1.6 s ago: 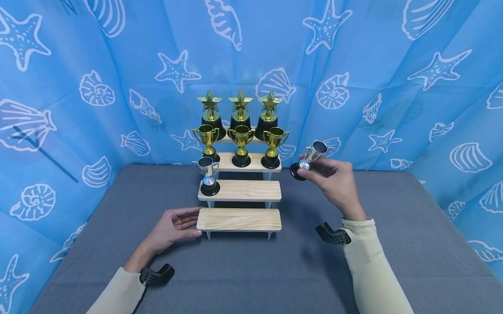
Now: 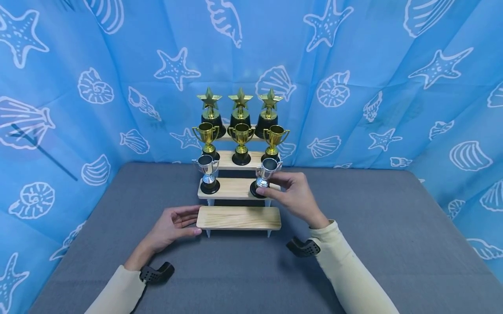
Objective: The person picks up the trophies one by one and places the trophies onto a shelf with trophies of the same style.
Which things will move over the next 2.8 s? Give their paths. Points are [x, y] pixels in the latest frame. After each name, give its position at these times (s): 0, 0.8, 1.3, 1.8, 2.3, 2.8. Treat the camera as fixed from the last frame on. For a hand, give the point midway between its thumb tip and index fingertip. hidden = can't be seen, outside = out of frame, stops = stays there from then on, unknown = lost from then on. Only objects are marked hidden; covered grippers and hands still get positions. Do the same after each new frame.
small silver trophy cup with black base: [264, 176] [244, 173] stops
right hand: [263, 185] [243, 180] stops

